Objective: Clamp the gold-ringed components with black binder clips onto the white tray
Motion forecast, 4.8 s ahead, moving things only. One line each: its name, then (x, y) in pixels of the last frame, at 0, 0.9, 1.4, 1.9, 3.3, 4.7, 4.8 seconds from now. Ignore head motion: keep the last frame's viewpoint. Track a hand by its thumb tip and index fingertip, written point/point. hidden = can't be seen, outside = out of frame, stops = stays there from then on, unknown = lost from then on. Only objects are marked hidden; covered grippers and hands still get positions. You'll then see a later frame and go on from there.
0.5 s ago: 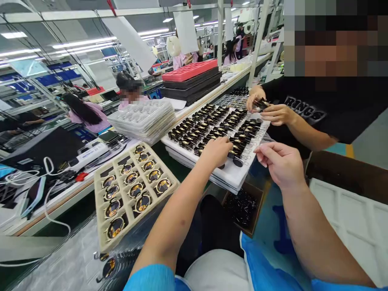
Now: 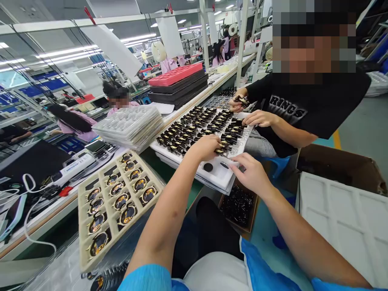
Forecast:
gold-ringed watch case: (222, 149) (199, 234) (201, 233) (219, 235) (212, 207) (231, 151) (231, 150)
black binder clip: hidden (204, 228) (220, 217) hidden hidden hidden hidden
left hand: (216, 155)/(217, 155) (209, 241)/(200, 247) (211, 239)/(208, 241) (224, 236)/(225, 242) (210, 204)/(217, 200) (223, 162)/(222, 159) (222, 163)/(222, 156)
right hand: (230, 164)/(228, 160) (201, 222)/(200, 221) (219, 208)/(215, 210) (219, 213)/(222, 221) (216, 212)/(214, 220) (225, 157)/(233, 151) (225, 156)/(233, 150)

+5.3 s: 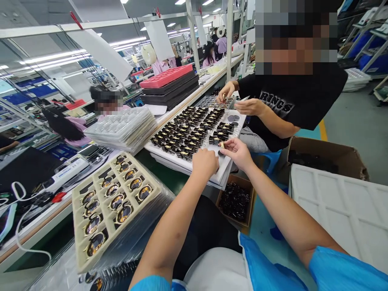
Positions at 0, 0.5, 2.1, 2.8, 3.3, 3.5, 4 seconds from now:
clear plastic compartment tray: (118, 124) (118, 124) (120, 123) (126, 121) (124, 114) (91, 93) hidden
gold-ringed watch case: (199, 166) (174, 186) hidden hidden hidden hidden hidden
left hand: (217, 158)/(212, 158) (166, 174)/(179, 176) (122, 138)/(123, 132) (123, 141)/(114, 120) (120, 122)/(112, 122) (85, 104)/(76, 109) unknown
right hand: (219, 151)/(225, 145) (218, 136)/(216, 137) (193, 162)/(193, 165) (192, 162)/(193, 167) (193, 161)/(194, 166) (193, 162)/(194, 166) (189, 162)/(189, 165)

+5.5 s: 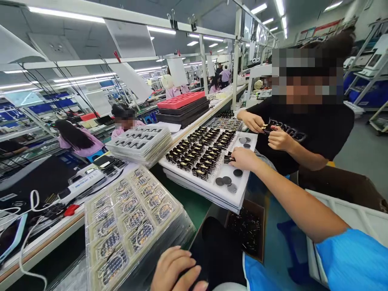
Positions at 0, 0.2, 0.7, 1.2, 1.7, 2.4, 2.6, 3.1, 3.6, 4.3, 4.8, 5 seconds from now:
gold-ringed watch case: (230, 158) (238, 154) (210, 242) (215, 251) (224, 255) (227, 263) (230, 267) (221, 247) (205, 236) (212, 235) (232, 184) (235, 167)
black binder clip: hidden hidden hidden hidden hidden hidden hidden (228, 266) (222, 257) (245, 225) hidden hidden
left hand: (195, 276)/(196, 270) (219, 273)/(218, 265) (204, 245)/(196, 232) (219, 256)/(220, 262) (224, 263)/(220, 263) (232, 268)/(230, 272) (236, 275)/(229, 276) (228, 251)/(227, 259) (207, 236)/(213, 235) (212, 234)/(217, 229) (233, 180)/(237, 190) (229, 176)/(222, 168)
right hand: (230, 162)/(235, 162) (233, 159)/(241, 163) (207, 244)/(213, 252) (215, 244)/(216, 252) (221, 240)/(222, 244) (229, 229)/(227, 236) (222, 238)/(225, 246) (239, 232)/(242, 219) (220, 272)/(224, 264) (243, 239)/(246, 227) (234, 192)/(239, 192) (230, 172)/(238, 167)

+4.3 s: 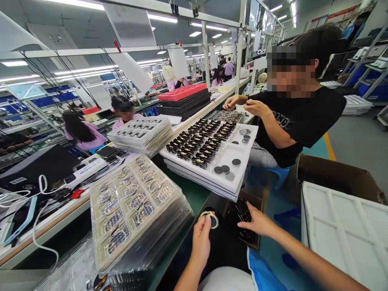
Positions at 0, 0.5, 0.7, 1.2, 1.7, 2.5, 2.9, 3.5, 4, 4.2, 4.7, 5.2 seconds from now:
gold-ringed watch case: (210, 220) (232, 172) (236, 157) (238, 155) (185, 175) (163, 194) stops
gold-ringed watch case: hidden hidden (219, 165) (226, 163) (151, 205) (141, 216) stops
gold-ringed watch case: hidden hidden hidden hidden hidden (199, 160) (202, 157) (212, 228) (216, 237) (221, 243) (229, 251) (220, 239)
left hand: (209, 217)/(214, 214) (230, 166)/(234, 177) (228, 165)/(220, 157) (227, 167)/(228, 159) (153, 197)/(151, 187) (203, 228)/(206, 223) (218, 225)/(220, 223) (207, 222)/(198, 211) (222, 237)/(218, 250) (227, 244)/(223, 256) (237, 253)/(235, 257) (233, 247)/(231, 250)
right hand: (239, 224)/(243, 214) (231, 179)/(236, 178) (228, 161)/(236, 157) (232, 158)/(239, 153) (183, 170)/(181, 173) (199, 162)/(203, 162) (200, 159)/(207, 163) (214, 227)/(219, 232) (221, 226)/(217, 222) (222, 227)/(220, 227) (222, 222)/(225, 233) (236, 214)/(240, 216)

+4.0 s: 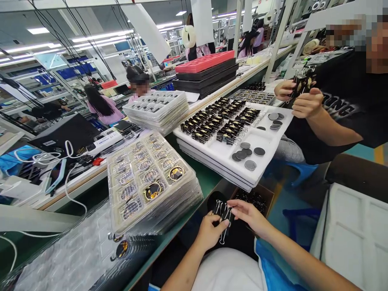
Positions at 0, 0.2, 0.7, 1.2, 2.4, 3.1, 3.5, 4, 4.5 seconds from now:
gold-ringed watch case: (223, 220) (227, 225) (235, 234) (227, 221) (219, 198) (258, 149) (263, 144) (233, 145) (168, 162)
gold-ringed watch case: hidden hidden hidden hidden hidden hidden (242, 153) (191, 191) (128, 209)
black binder clip: hidden hidden hidden (225, 238) (234, 212) hidden hidden hidden hidden
left hand: (229, 221)/(223, 230) (234, 228)/(227, 237) (244, 239)/(240, 240) (241, 232)/(237, 234) (218, 198)/(222, 195) (254, 146)/(250, 151) (244, 156)/(246, 146) (192, 186)/(191, 166) (133, 205)/(133, 200)
right hand: (230, 212)/(226, 206) (231, 212)/(228, 211) (232, 208)/(233, 218) (247, 203)/(250, 205) (232, 215)/(236, 221) (253, 157)/(260, 153) (259, 148)/(265, 143) (236, 142)/(229, 144) (170, 154)/(168, 154)

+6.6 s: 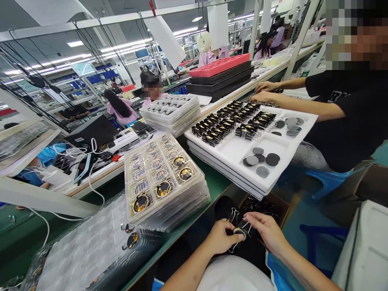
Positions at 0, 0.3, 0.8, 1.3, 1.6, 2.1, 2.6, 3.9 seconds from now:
gold-ringed watch case: (239, 234) (244, 240) (233, 217) (225, 204) (234, 207) (234, 190) (272, 146) (193, 145)
black binder clip: hidden hidden (241, 235) (240, 225) (245, 223) (265, 208) hidden hidden
left hand: (243, 238)/(239, 236) (248, 243)/(244, 242) (246, 224)/(244, 230) (228, 205)/(233, 209) (236, 206)/(243, 212) (233, 188)/(239, 193) (266, 139)/(265, 149) (170, 171)/(165, 165)
right hand: (248, 214)/(243, 214) (245, 215)/(243, 221) (256, 210)/(261, 206) (237, 233)/(238, 229) (233, 223)/(230, 220) (260, 217)/(264, 213) (269, 152)/(277, 151) (196, 140)/(190, 140)

